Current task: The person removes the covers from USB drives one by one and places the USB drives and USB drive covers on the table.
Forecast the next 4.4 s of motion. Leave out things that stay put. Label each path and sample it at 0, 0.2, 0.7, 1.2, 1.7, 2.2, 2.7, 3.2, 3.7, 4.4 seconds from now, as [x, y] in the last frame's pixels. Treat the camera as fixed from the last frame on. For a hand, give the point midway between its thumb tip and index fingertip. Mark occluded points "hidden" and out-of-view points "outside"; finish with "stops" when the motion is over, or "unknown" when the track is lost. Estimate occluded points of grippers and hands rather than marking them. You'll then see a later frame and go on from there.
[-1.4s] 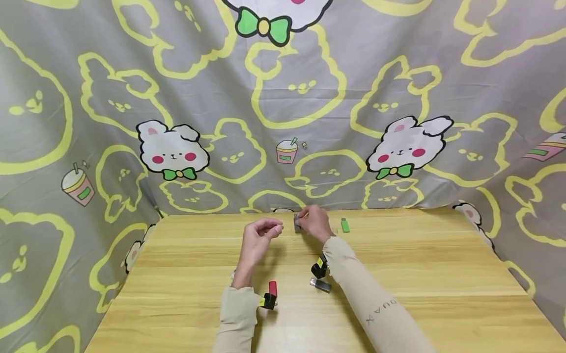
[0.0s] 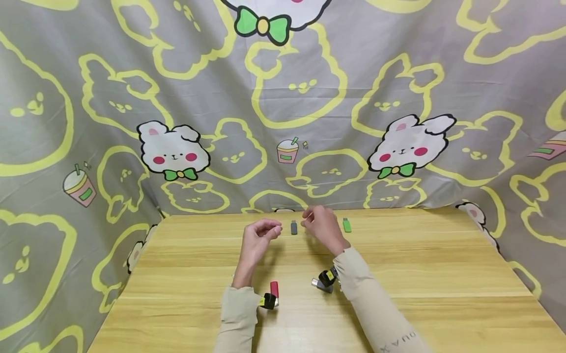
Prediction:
right hand: [302, 222] [308, 230] [327, 242] [340, 242] [351, 241] [354, 241] [350, 241] [345, 251] [358, 283] [364, 329]

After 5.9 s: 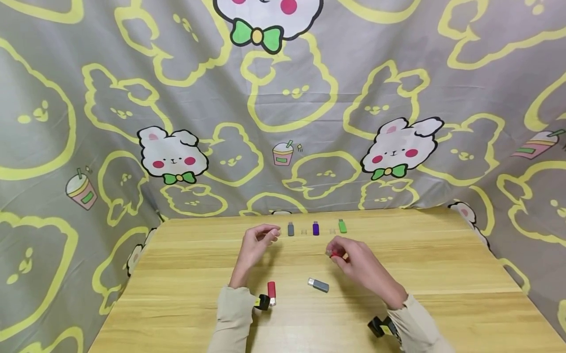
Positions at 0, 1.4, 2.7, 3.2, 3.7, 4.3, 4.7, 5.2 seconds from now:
red USB drive: [335, 253] [305, 230] [301, 235] [300, 236] [301, 236] [315, 235] [314, 236] [304, 236]
clear USB cap: [329, 252] [299, 228] [296, 233] [295, 234] [297, 234] [289, 232] [285, 230] [267, 226]
left hand: [277, 231] [290, 229] [296, 235] stops
right hand: [331, 258] [303, 232] [300, 238] [301, 239] [302, 239] [317, 239] [314, 237] [304, 236]

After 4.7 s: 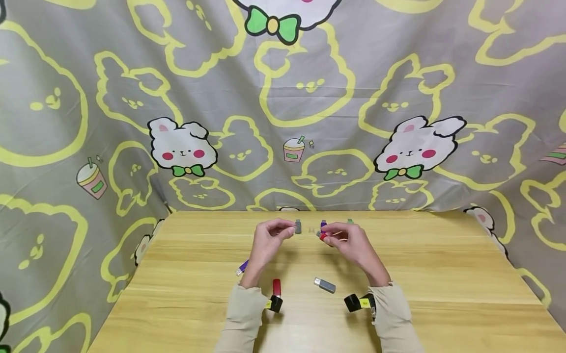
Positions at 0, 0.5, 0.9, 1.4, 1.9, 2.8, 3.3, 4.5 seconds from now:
red USB drive: [324, 236] [313, 236] [293, 225] [276, 223] [274, 228] stops
clear USB cap: [294, 228] [275, 223] [264, 221] [256, 220] [255, 221] [250, 223] [251, 222] [263, 230]
left hand: [295, 229] [276, 223] [264, 221] [256, 220] [254, 221] [250, 222] [252, 223] [263, 229]
right hand: [323, 237] [313, 235] [292, 223] [277, 221] [276, 224] [288, 225] [305, 237] [338, 237]

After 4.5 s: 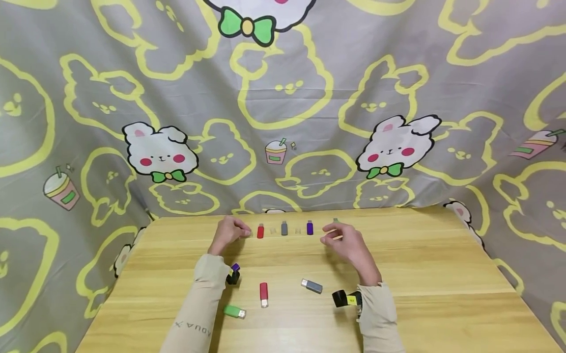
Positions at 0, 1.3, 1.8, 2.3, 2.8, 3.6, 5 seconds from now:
gray USB drive: [313, 286] [313, 286] [313, 286] [310, 285] [307, 283] [315, 251] [306, 247]
clear USB cap: [304, 282] [304, 282] [304, 282] [305, 282] [303, 282] [311, 249] [300, 244]
left hand: [248, 233] [244, 224] [258, 229] [271, 232] [275, 234] [287, 239] [302, 245]
right hand: [323, 237] [318, 242] [311, 262] [307, 282] [307, 286] [315, 253] [307, 249]

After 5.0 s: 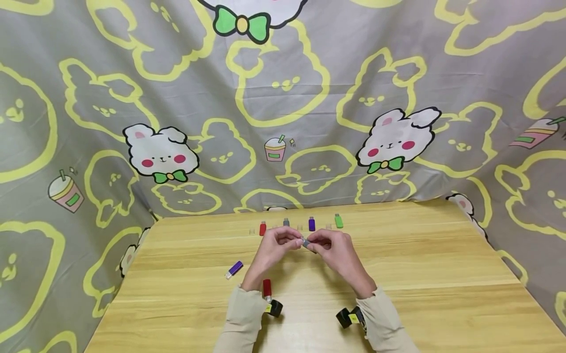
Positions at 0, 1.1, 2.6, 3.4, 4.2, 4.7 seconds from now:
gray USB drive: [307, 243] [316, 241] [344, 243] stops
clear USB cap: [302, 241] [272, 229] [297, 239] [327, 242] [335, 245] [334, 247]
left hand: [303, 242] [272, 229] [297, 240] [328, 243] [337, 245] [325, 238]
right hand: [308, 246] [318, 242] [347, 242] [363, 232] [383, 229] [379, 230]

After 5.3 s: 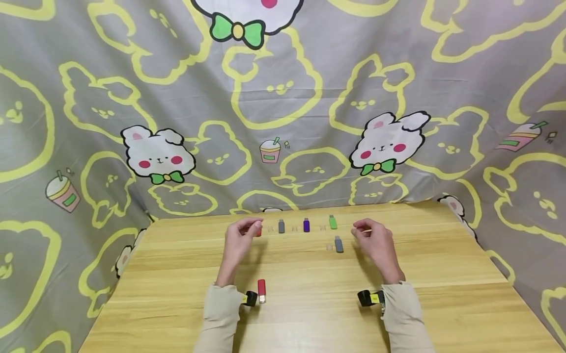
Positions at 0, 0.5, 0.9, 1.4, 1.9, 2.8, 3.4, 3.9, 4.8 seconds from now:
red USB drive: [262, 288] [262, 288] [262, 288] [261, 286] [260, 284] [295, 237] stops
clear USB cap: [262, 299] [262, 299] [262, 299] [260, 299] [271, 281] [291, 248] [285, 235] stops
left hand: [261, 223] [239, 222] [229, 223] [226, 223] [229, 224] [269, 229] [287, 237] stops
right hand: [355, 230] [314, 242] [280, 264] [254, 285] [262, 291] [291, 235] [296, 230] [290, 238] [290, 241]

